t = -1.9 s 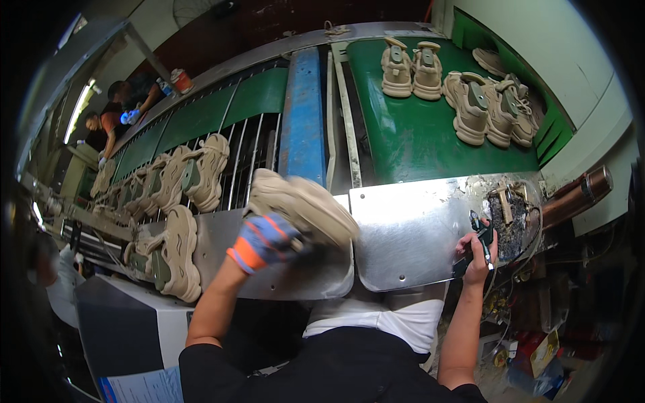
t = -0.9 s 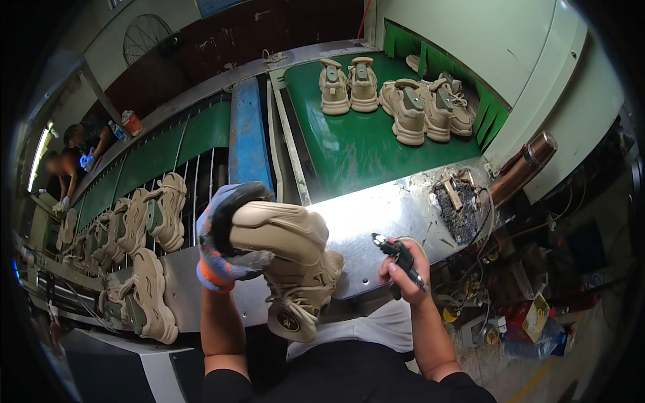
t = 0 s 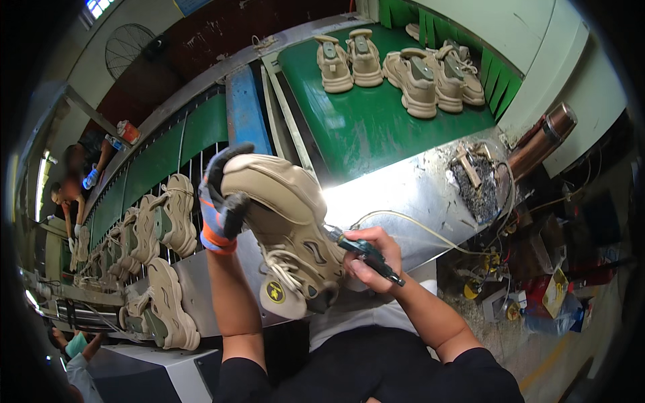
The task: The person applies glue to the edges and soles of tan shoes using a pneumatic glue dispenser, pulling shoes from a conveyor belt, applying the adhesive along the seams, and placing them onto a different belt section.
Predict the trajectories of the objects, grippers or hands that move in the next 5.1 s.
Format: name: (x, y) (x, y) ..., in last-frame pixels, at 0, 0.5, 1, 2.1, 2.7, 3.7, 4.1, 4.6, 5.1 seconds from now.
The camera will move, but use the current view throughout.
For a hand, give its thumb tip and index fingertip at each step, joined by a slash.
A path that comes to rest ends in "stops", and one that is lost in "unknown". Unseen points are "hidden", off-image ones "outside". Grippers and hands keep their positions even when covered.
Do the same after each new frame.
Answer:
dark green pneumatic glue gun: (367, 254) (361, 273) (331, 270) (395, 283) (381, 285) (455, 223) (456, 225) (466, 229) (469, 221)
tan sneaker on green last: (284, 230) (259, 249) (245, 279) (295, 248) (296, 248) (305, 273) (373, 137) (404, 93) (404, 93)
tan sneaker on green last: (176, 214) (176, 214) (176, 214) (176, 214) (176, 214) (176, 214) (176, 214) (176, 214) (205, 203)
left hand: (244, 197)/(240, 146) (177, 212)/(197, 186) (204, 314)/(217, 303) (327, 280)/(365, 289) (349, 249)/(379, 259) (282, 331)/(257, 302) (388, 127)/(377, 102) (357, 122)/(346, 93) (192, 181)/(181, 181)
right hand: (352, 264)/(346, 235) (353, 282)/(343, 261) (323, 274)/(322, 252) (383, 293)/(376, 275) (371, 290)/(374, 263) (445, 228)/(445, 208) (449, 228)/(451, 209) (462, 230)/(469, 211) (464, 217)/(467, 196)

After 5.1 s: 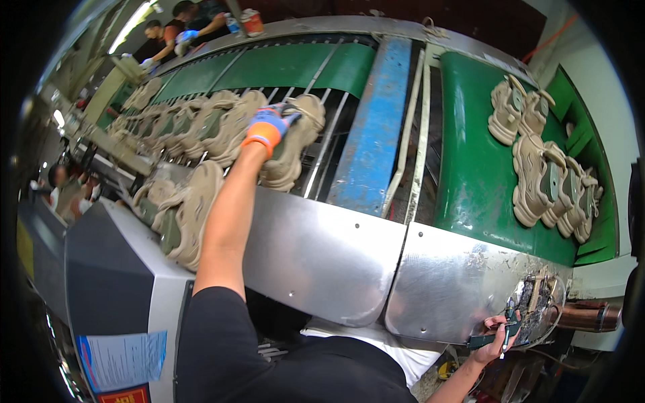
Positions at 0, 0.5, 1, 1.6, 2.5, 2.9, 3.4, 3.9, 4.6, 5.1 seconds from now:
dark green pneumatic glue gun: (503, 330) (503, 327) (503, 331) (454, 355) (423, 323) (410, 328) (399, 311) (389, 341) (417, 346) (427, 357)
tan sneaker on green last: (292, 141) (345, 258) (369, 304) (412, 336) (399, 272) (359, 254) (312, 252) (322, 286) (383, 269) (393, 287)
left hand: (298, 116)/(284, 108) (372, 324)/(401, 291) (401, 310)/(412, 274) (403, 321)/(438, 234) (384, 210)/(402, 144) (314, 191)/(345, 151) (245, 240)/(257, 224) (265, 319)/(280, 311) (367, 323)/(384, 338) (418, 307)/(433, 339)
right hand: (503, 326)/(516, 309) (502, 326)/(515, 308) (504, 328)/(517, 315) (442, 360)/(459, 335) (407, 326)/(423, 302) (399, 330)/(406, 307) (389, 311)/(397, 289) (378, 337)/(399, 313) (404, 349)/(412, 324) (414, 356)/(431, 336)

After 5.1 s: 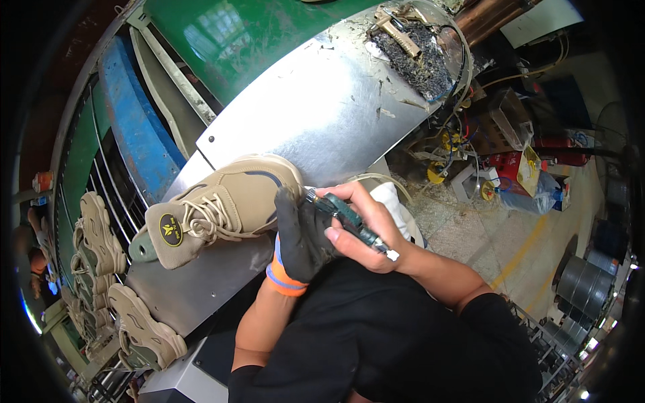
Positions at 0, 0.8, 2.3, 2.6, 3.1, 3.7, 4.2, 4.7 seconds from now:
dark green pneumatic glue gun: (349, 219) (393, 98) (383, 92) (392, 94) (389, 89) (381, 96) (426, 116) (214, 227)
tan sneaker on green last: (222, 210) (224, 227) outside stops
tan sneaker on green last: (101, 234) (101, 234) (105, 223) (168, 229) (192, 188) (203, 261) (181, 256) (171, 220)
left hand: (273, 191)/(341, 192) (218, 310)/(176, 291) (87, 238)/(83, 245) (195, 274)/(179, 266) (279, 166)/(287, 110) (195, 235)/(145, 190) (150, 272)/(69, 167) (128, 220)/(72, 128)
right hand: (331, 233)/(325, 196) (383, 89)/(377, 69) (372, 89)/(370, 66) (382, 91)/(379, 66) (379, 89)/(375, 66) (371, 97)/(366, 73) (412, 115)/(410, 93) (214, 235)/(121, 183)

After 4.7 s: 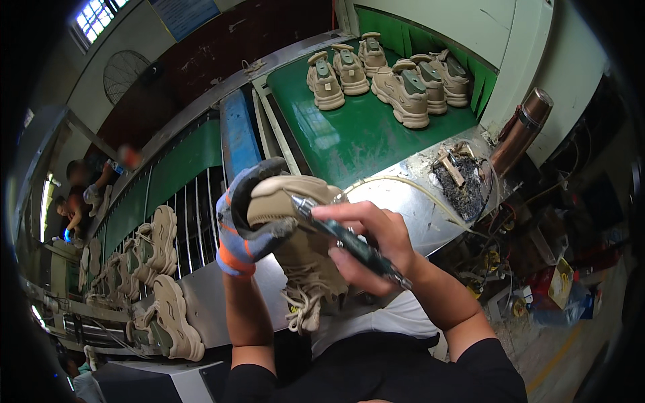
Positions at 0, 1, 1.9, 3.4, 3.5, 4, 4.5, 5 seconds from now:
dark green pneumatic glue gun: (349, 242) (365, 274) (331, 284) (396, 267) (419, 248) (439, 217) stops
tan sneaker on green last: (302, 242) (261, 264) (278, 279) (300, 260) (308, 252) (315, 262) (369, 117) (364, 101)
left hand: (294, 225)/(268, 161) (203, 231)/(220, 217) (271, 326)/(294, 319) (359, 298)/(358, 264) (276, 314)/(287, 272) (281, 316)/(266, 286) (373, 107)/(367, 92) (358, 86)/(351, 74)
right hand: (339, 250)/(322, 206) (357, 282)/(344, 264) (321, 291)/(314, 274) (385, 273)/(380, 253) (409, 250)/(407, 230) (430, 217)/(432, 199) stops

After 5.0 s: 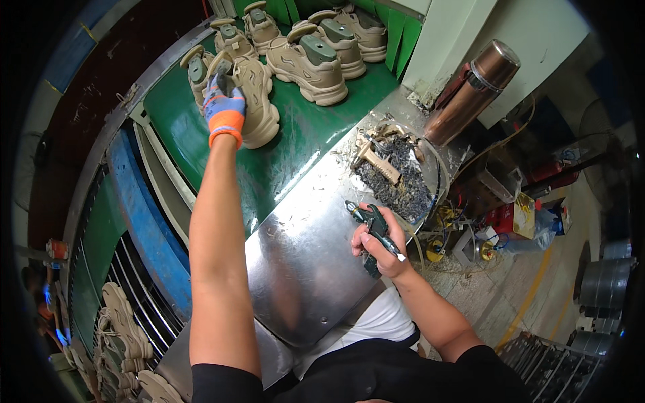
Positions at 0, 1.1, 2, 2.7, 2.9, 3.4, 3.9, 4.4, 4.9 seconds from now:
dark green pneumatic glue gun: (375, 230) (285, 69) (292, 58) (368, 223) (366, 236) (360, 231) (356, 235) (365, 230) (382, 289)
tan sneaker on green last: (249, 99) (253, 89) (250, 86) (264, 91) stops
tan sneaker on green last: (161, 388) (161, 388) (161, 388) (161, 388) (161, 388) (197, 389) (211, 355) (252, 358) (242, 352)
left hand: (235, 86)/(223, 72) (276, 101)/(231, 92) (274, 100)/(230, 90) (272, 160)/(252, 140) (198, 278)/(171, 259) (173, 391)/(165, 392) (168, 326)/(140, 324) (274, 349)/(246, 317) (214, 396)/(147, 342)
right hand: (364, 237)/(362, 208) (285, 78)/(272, 48) (284, 69)/(292, 70) (360, 229)/(356, 196) (357, 238)/(349, 212) (353, 236)/(343, 213) (346, 242)/(336, 218) (355, 235)/(349, 209) (375, 296)/(360, 270)

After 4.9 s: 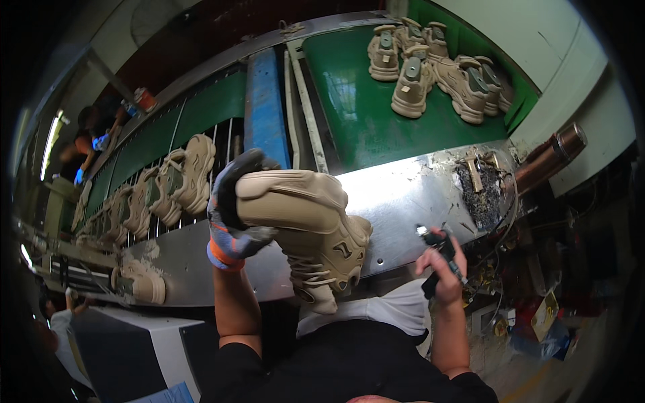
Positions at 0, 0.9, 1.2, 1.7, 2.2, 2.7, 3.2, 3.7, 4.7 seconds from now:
dark green pneumatic glue gun: (441, 254) (376, 243) (376, 256) (361, 242) (338, 259) (360, 270) (382, 274) (364, 278) (445, 213)
tan sneaker on green last: (305, 234) (304, 199) (289, 205) (260, 222) (261, 254) (276, 234) (283, 235) (281, 230) (326, 169)
left hand: (273, 231)/(248, 155) (270, 160)/(268, 111) (223, 159)/(240, 117) (191, 234)/(209, 218) (246, 308)/(269, 310) (283, 286)/(317, 295) (324, 258)/(363, 268) (335, 234)/(368, 254) (322, 194)/(293, 166)
right hand: (434, 255)/(432, 231) (365, 247)/(362, 218) (365, 265)/(357, 239) (350, 243)/(343, 223) (325, 260)/(325, 239) (346, 276)/(338, 256) (368, 279)/(362, 259) (354, 278)/(360, 249) (438, 211)/(437, 195)

